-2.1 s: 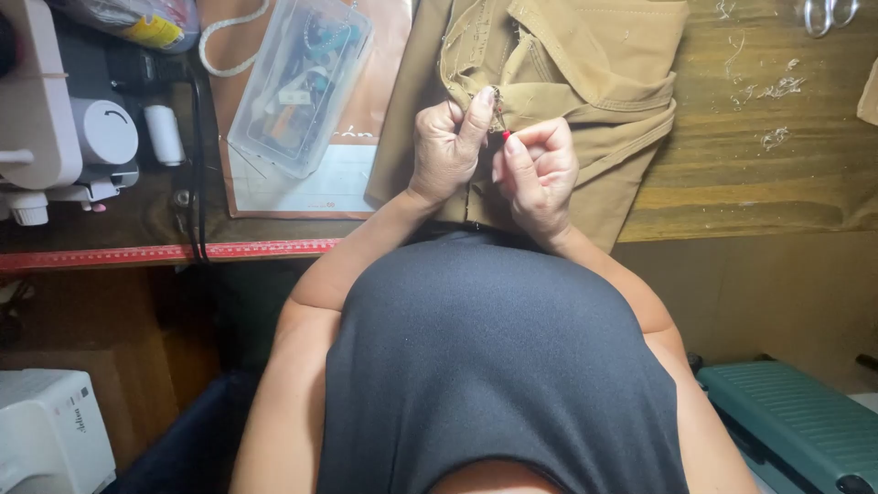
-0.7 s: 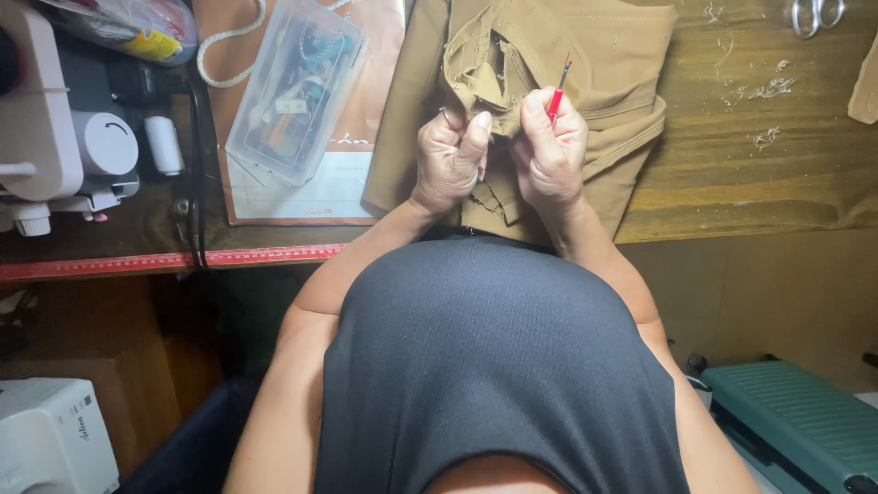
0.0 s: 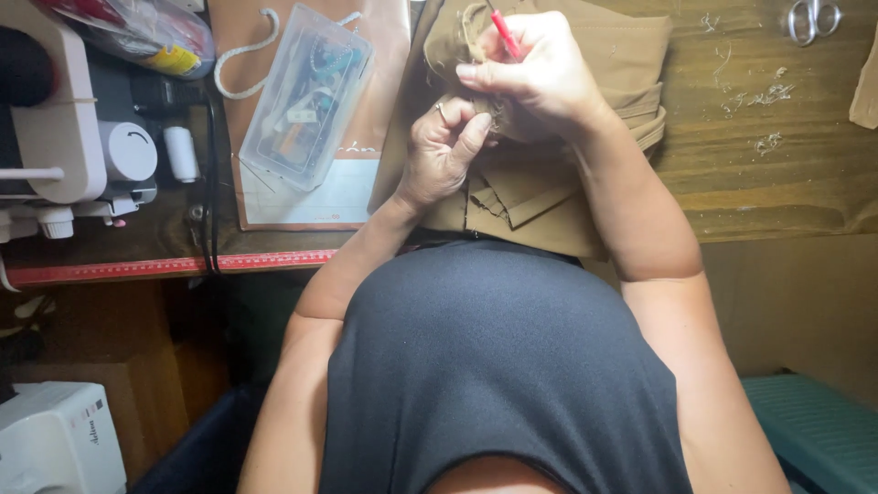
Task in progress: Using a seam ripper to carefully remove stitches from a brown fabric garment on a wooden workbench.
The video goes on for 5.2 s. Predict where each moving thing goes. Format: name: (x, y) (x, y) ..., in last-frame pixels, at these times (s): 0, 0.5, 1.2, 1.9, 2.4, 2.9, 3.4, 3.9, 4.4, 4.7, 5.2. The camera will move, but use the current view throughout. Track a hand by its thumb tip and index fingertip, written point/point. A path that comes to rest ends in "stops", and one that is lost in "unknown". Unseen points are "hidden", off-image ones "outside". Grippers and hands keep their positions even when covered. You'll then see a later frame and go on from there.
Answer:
red-handled seam ripper: (505, 34) (541, 59) (509, 110) (515, 108) (517, 106) (546, 85) (557, 101) (545, 106) (550, 93) (567, 86) (631, 38)
brown fabric garment: (535, 117) (529, 111) (526, 102) (528, 100) (523, 99) (528, 105) (527, 107) (532, 102) (531, 102) (535, 107) (543, 109)
left hand: (485, 118)/(484, 136) (480, 79)/(481, 102) (483, 79)/(485, 101) (484, 82)/(484, 104) (476, 77)/(476, 104) (484, 89)/(465, 74) (495, 90)/(502, 90) (512, 107)/(505, 96) (504, 98)/(505, 89) (524, 108)/(518, 108) (518, 90)/(513, 93)
right hand: (458, 75)/(489, 68) (507, 68)/(519, 84) (511, 113)/(522, 122) (520, 109)/(528, 117) (516, 115)/(523, 113) (519, 90)/(512, 81) (516, 110)/(517, 115) (519, 105)/(525, 114) (520, 100)/(523, 110) (537, 114)/(542, 115) (619, 72)/(621, 65)

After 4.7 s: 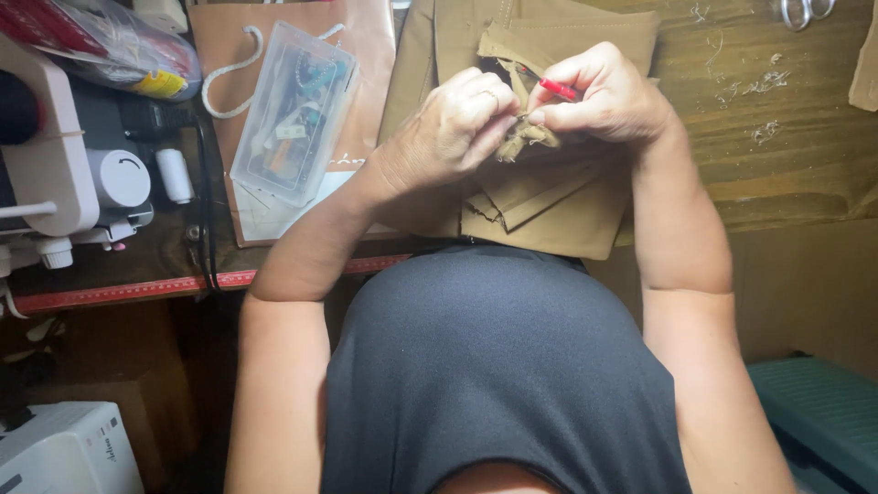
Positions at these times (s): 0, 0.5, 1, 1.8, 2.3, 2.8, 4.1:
red-handled seam ripper: (557, 89) (616, 45) (535, 68) (532, 89) (521, 85) (528, 101) (490, 86)
left hand: (513, 116)/(508, 116) (507, 97)/(502, 100) (475, 109)/(468, 114) (473, 120)/(467, 128) (479, 122)/(478, 128) (479, 120)/(478, 126) (442, 109)/(435, 122)
right hand: (528, 119)/(533, 119) (606, 79)/(607, 73) (564, 34)/(528, 53) (554, 64)/(527, 74) (535, 54)/(512, 72) (561, 71)/(526, 87) (509, 59)/(487, 69)

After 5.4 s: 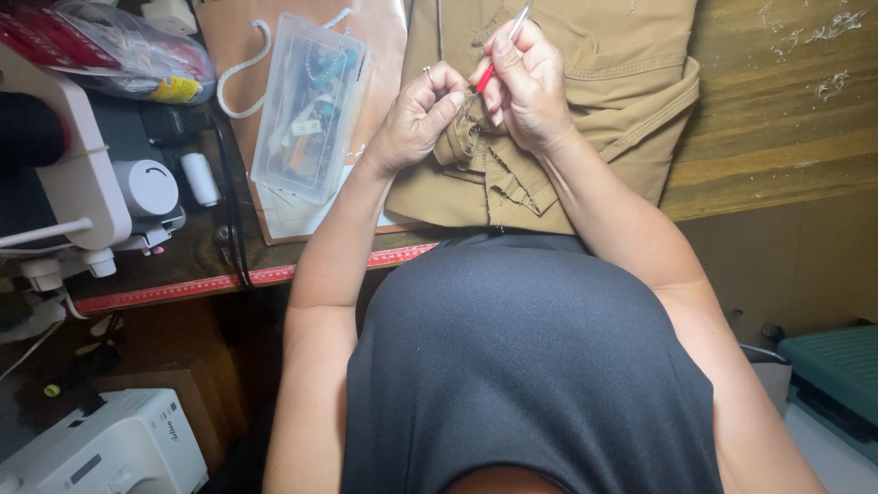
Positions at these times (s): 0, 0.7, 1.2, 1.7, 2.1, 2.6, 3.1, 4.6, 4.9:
red-handled seam ripper: (490, 73) (508, 60) (501, 63) (503, 61) (507, 63) (496, 70) (504, 64) (494, 72) (501, 72)
left hand: (462, 91)/(459, 104) (456, 88)/(456, 100) (461, 95)/(462, 106) (482, 118)/(456, 112) (464, 103)/(460, 111) (459, 100)/(457, 107) (453, 94)/(453, 103) (459, 103)/(457, 107) (461, 102)/(457, 106)
right hand: (497, 36)/(490, 50) (535, 27)/(525, 37) (516, 21)/(507, 41) (524, 21)/(511, 40) (530, 20)/(517, 38) (512, 31)/(501, 49) (530, 24)/(516, 41) (511, 36)/(501, 48) (516, 33)/(507, 49)

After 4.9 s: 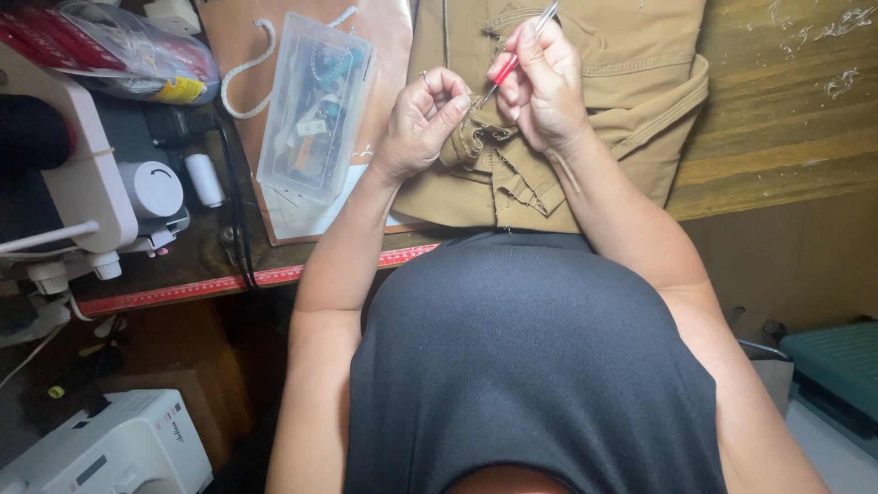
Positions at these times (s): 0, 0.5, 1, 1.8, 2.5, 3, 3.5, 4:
red-handled seam ripper: (508, 69) (552, 80) (604, 93) (727, 93) (648, 195) (668, 200) (779, 55) (711, 106)
brown fabric garment: (549, 103) (550, 104) (567, 98) (603, 104) (621, 102) (592, 101) (646, 58) (606, 82)
left hand: (467, 99)/(464, 103) (494, 124)/(465, 108) (543, 128)/(545, 142) (694, 136)/(692, 161) (635, 170)/(618, 195) (573, 189)/(573, 219) (717, 89)/(698, 109) (648, 108)/(644, 133)
right hand: (524, 28)/(514, 45) (494, 109)/(506, 114) (572, 128)/(572, 129) (682, 122)/(676, 120) (634, 195)/(640, 186) (634, 194)/(654, 192) (754, 58)/(722, 79) (659, 123)/(668, 121)

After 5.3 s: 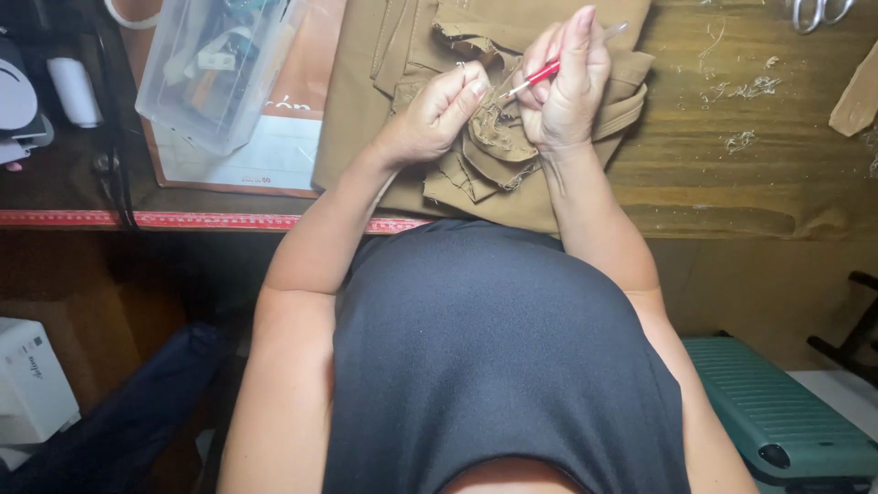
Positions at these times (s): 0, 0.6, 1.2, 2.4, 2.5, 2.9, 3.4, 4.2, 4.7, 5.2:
red-handled seam ripper: (543, 73) (528, 41) (526, 60) (509, 70) (508, 72) (509, 71) (564, 80) (546, 151) (755, 30) (734, 59)
left hand: (483, 84)/(472, 108) (480, 82)/(467, 107) (479, 82)/(463, 108) (485, 93)/(468, 116) (486, 94)/(472, 116) (484, 93)/(477, 115) (491, 107)/(473, 126) (495, 150)/(476, 162) (446, 143)/(444, 152) (468, 145)/(461, 144)
right hand: (588, 15)/(554, 61) (545, 1)/(537, 17) (535, 26)/(545, 40) (499, 38)/(513, 34) (499, 41)/(515, 38) (504, 42)/(520, 44) (517, 89)/(500, 77) (502, 158)/(519, 155) outside (664, 90)/(652, 85)

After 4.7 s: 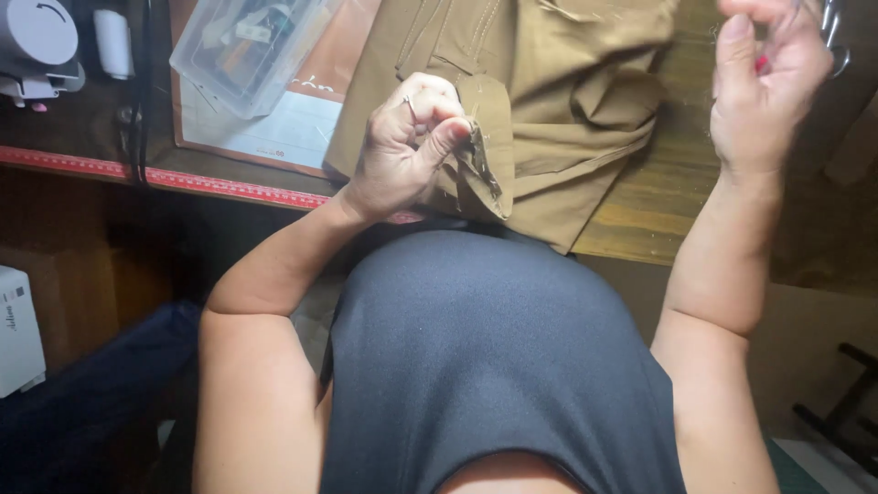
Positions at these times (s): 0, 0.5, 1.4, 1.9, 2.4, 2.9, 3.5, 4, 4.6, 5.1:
red-handled seam ripper: (761, 62) (740, 85) (701, 126) stops
brown fabric garment: (514, 110) (513, 109) (511, 111) (512, 100) (511, 106) (512, 111) (511, 108) (512, 102) (511, 91) (518, 89)
left hand: (464, 121)/(461, 135) (483, 133)/(478, 130) (512, 167)/(529, 78) (527, 137)/(529, 131) (526, 171)/(528, 152) (523, 182)/(525, 169) (523, 160)/(529, 151) (510, 130)/(526, 114) (518, 136)/(546, 98) (512, 151)/(527, 112)
right hand: (738, 13)/(726, 13) (673, 105)/(662, 101) (513, 146)/(523, 133) (533, 133)/(546, 126) (544, 175)/(529, 149) (528, 182)/(546, 172) (529, 156)/(532, 151) (519, 134)/(534, 134) (521, 136)/(525, 143) (525, 127)/(535, 132)

